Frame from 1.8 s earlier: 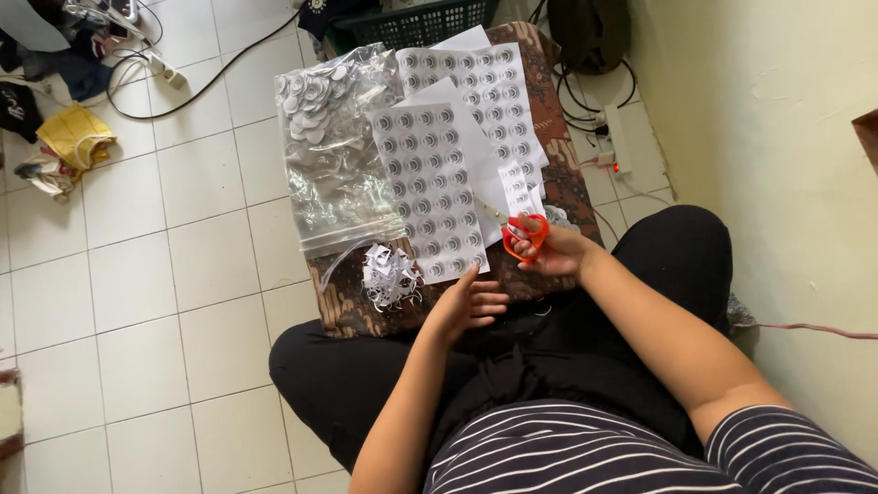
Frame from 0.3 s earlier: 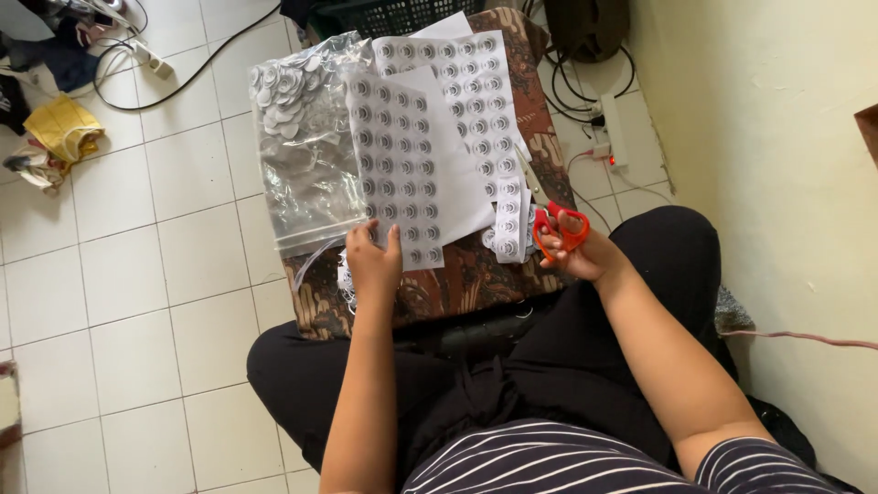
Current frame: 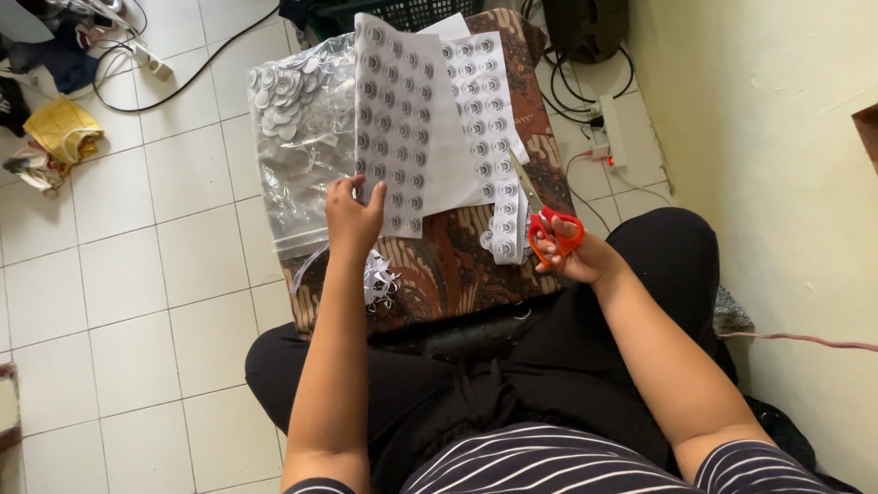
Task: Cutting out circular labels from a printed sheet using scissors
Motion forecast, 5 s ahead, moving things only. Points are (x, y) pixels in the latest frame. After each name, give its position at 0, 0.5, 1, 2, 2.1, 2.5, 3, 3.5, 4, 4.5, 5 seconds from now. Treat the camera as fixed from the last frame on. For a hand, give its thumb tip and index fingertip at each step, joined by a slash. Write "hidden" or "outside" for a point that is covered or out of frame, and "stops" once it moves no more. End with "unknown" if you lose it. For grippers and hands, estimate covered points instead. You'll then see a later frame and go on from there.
red-handled scissors: (542, 217) (546, 214) (562, 211) (538, 203) (542, 194) (536, 198) (550, 187) (575, 184) (506, 239) (479, 262) (481, 262)
printed label sheet, four columns wide: (394, 129) (414, 117) stops
narrow strip of printed labels: (508, 221) (508, 221) (512, 230) (413, 264) (419, 256) (436, 250) (440, 224) (483, 228) (411, 208) (403, 213) (412, 208)
left hand: (386, 188)/(366, 184) (473, 221)/(450, 207) (519, 251)/(491, 210) (412, 276)/(410, 246) (420, 273)/(419, 246) (425, 268)/(436, 251) (412, 249)/(431, 198) (503, 240)/(495, 221) (429, 210)/(427, 212) (436, 216)/(430, 221) (440, 216)/(437, 223)
right hand: (553, 215)/(538, 235) (557, 214)/(540, 232) (569, 211)/(553, 227) (512, 229)/(532, 222) (514, 222)/(537, 212) (510, 218)/(519, 210) (516, 212)/(534, 200) (540, 209)/(554, 198) (499, 264)/(500, 255) (481, 294)/(483, 281) (481, 292)/(484, 279)

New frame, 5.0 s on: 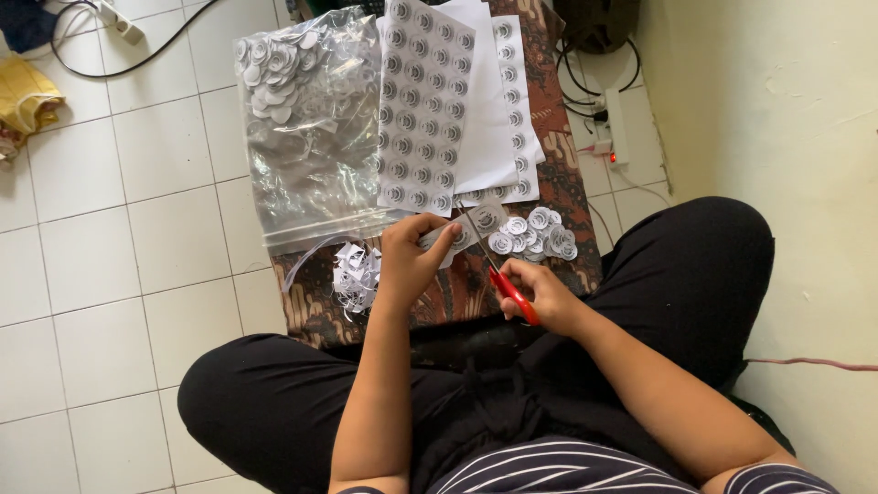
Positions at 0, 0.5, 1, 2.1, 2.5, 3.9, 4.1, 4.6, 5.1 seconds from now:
red-handled scissors: (497, 273) (496, 273) (497, 277) (489, 270) (509, 243) (519, 236) (511, 238) (516, 240) (498, 249)
narrow strip of printed labels: (451, 235) (452, 237) (450, 239) (443, 248) (415, 240) (441, 126) stops
single small paper label: hidden hidden hidden (467, 218) (467, 218) (467, 218) (467, 218) (466, 238) (483, 266)
left hand: (459, 226)/(454, 232) (456, 227)/(452, 234) (454, 227)/(453, 236) (450, 224)/(446, 229) (407, 212)/(414, 208) (414, 140)/(356, 152) (465, 222)/(468, 195) (456, 249)/(454, 249) (472, 273)/(473, 275)
right hand: (498, 308)/(497, 290) (498, 309)/(499, 293) (493, 308)/(500, 296) (483, 293)/(496, 288) (494, 253)/(506, 264) (504, 244)/(511, 256) (498, 246)/(505, 258) (504, 247)/(511, 258) (489, 281)/(501, 268)

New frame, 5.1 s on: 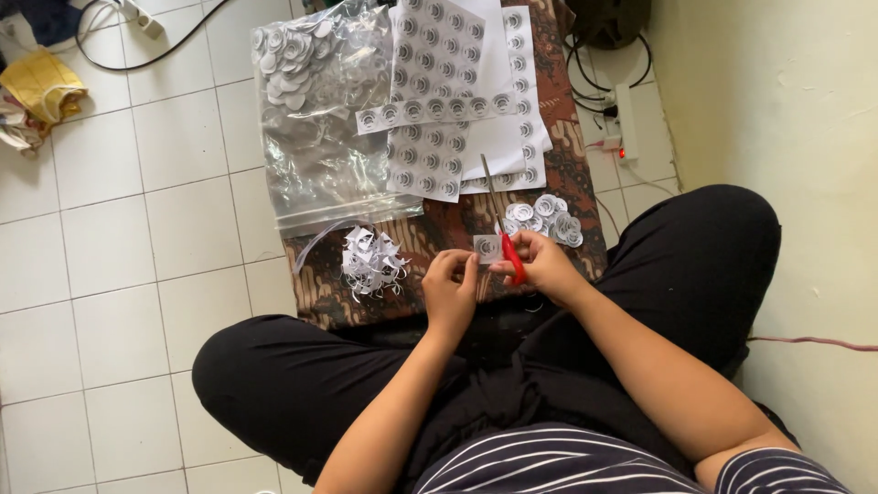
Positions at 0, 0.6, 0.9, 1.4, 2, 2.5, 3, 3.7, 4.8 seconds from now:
red-handled scissors: (503, 235) (516, 226) (519, 221) (524, 218) (517, 211) (526, 207) (530, 212) (516, 222) (484, 270)
single small paper label: (487, 248) (496, 249) (498, 244) (501, 240) (497, 232) (505, 228) (509, 232) (497, 244) (432, 230)
left hand: (477, 256)/(478, 259) (493, 257)/(489, 249) outside/(730, 475) unknown
right hand: (493, 266)/(506, 254) (498, 256)/(513, 243) (501, 252)/(516, 241) (505, 249)/(519, 238) (500, 241)/(513, 231) (508, 237)/(523, 226) (510, 241)/(524, 231) (502, 254)/(515, 238) (480, 294)/(489, 284)

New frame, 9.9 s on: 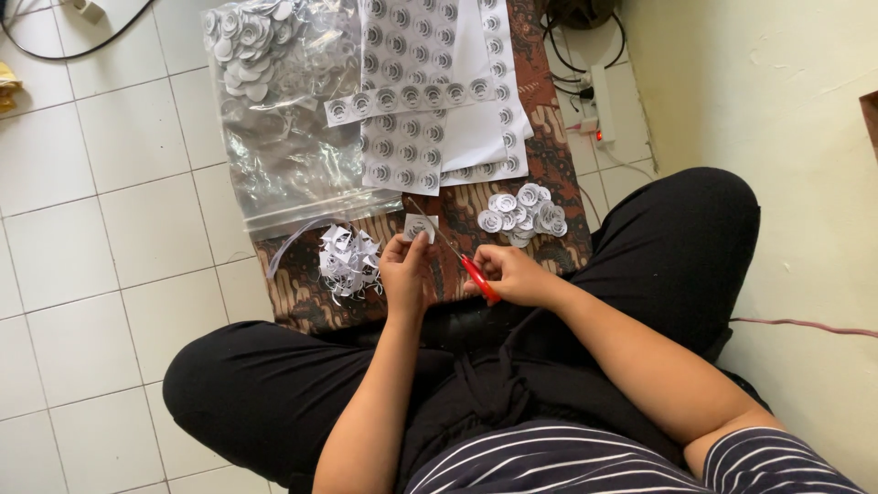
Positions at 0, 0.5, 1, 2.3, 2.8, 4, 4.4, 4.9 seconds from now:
red-handled scissors: (466, 262) (466, 262) (467, 263) (502, 243) (467, 227) (467, 241) stops
single small paper label: (420, 228) (420, 229) (422, 229) hidden (436, 186) (432, 212) stops
left hand: (422, 231)/(417, 239) (420, 231)/(417, 239) (426, 232)/(422, 238) (449, 227)/(453, 229) (423, 193)/(434, 199) (436, 210)/(428, 216) stops
right hand: (463, 289)/(474, 277) (465, 289)/(476, 276) (465, 289)/(475, 278) (498, 262)/(498, 261) (461, 243)/(468, 243) (462, 256)/(471, 256) stops

